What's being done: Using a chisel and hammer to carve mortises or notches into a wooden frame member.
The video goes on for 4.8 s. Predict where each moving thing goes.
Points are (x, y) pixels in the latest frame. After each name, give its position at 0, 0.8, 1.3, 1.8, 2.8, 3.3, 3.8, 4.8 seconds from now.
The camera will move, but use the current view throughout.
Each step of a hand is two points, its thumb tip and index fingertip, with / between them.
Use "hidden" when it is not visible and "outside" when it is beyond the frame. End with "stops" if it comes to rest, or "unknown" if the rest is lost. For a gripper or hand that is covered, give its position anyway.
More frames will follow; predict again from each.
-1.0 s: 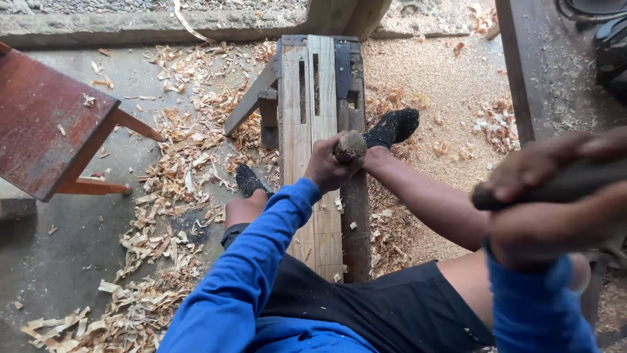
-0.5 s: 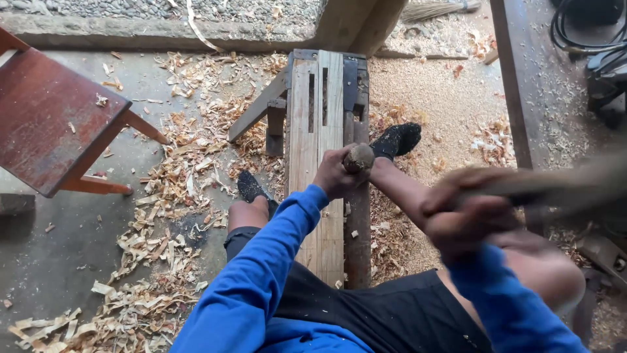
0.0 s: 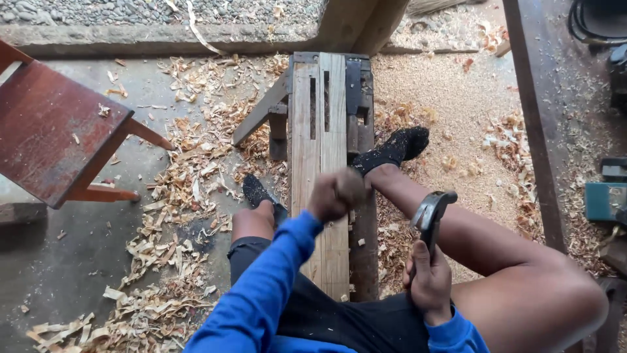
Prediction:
wooden-handled chisel: (344, 188) (319, 129) (333, 148) (314, 147) (338, 145) (343, 141) (344, 137) (337, 138)
claw hammer with black handle: (428, 230) (417, 222) (413, 223) (417, 223) (412, 223) (407, 220) (521, 90) (397, 29)
left hand: (363, 188)/(354, 186) (345, 123)/(336, 135) (358, 150)/(350, 154) (335, 140)/(330, 146) (362, 144)/(352, 138) (362, 139)/(355, 131) (360, 138)/(356, 128) (350, 140)/(346, 136)
right hand: (420, 242)/(411, 252) (415, 226)/(404, 241) (410, 231)/(400, 246) (415, 229)/(403, 243) (411, 229)/(400, 242) (406, 226)/(395, 239) (499, 122)/(481, 118) (387, 52)/(396, 71)

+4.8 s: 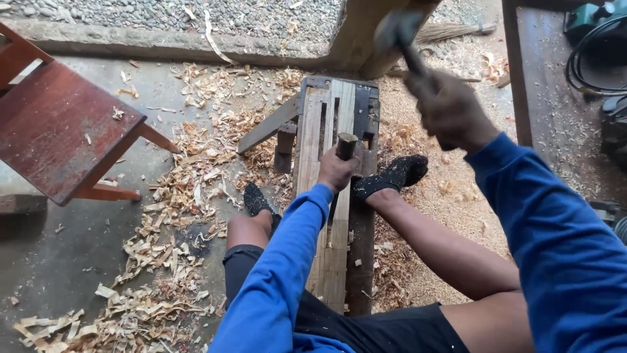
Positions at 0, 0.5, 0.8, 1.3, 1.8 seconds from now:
wooden-handled chisel: (343, 154) (353, 194) (346, 194) (332, 146) (335, 155)
claw hammer with black handle: (414, 64) (386, 164) (401, 186) (360, 140) (357, 136)
left hand: (356, 157)/(352, 153) (364, 203)/(365, 196) (360, 202)/(355, 195) (347, 151)/(340, 155) (348, 156)/(339, 154)
right hand: (402, 85)/(409, 103) (380, 171)/(389, 186) (395, 189)/(396, 202) (350, 148)/(361, 145) (353, 139)/(367, 139)

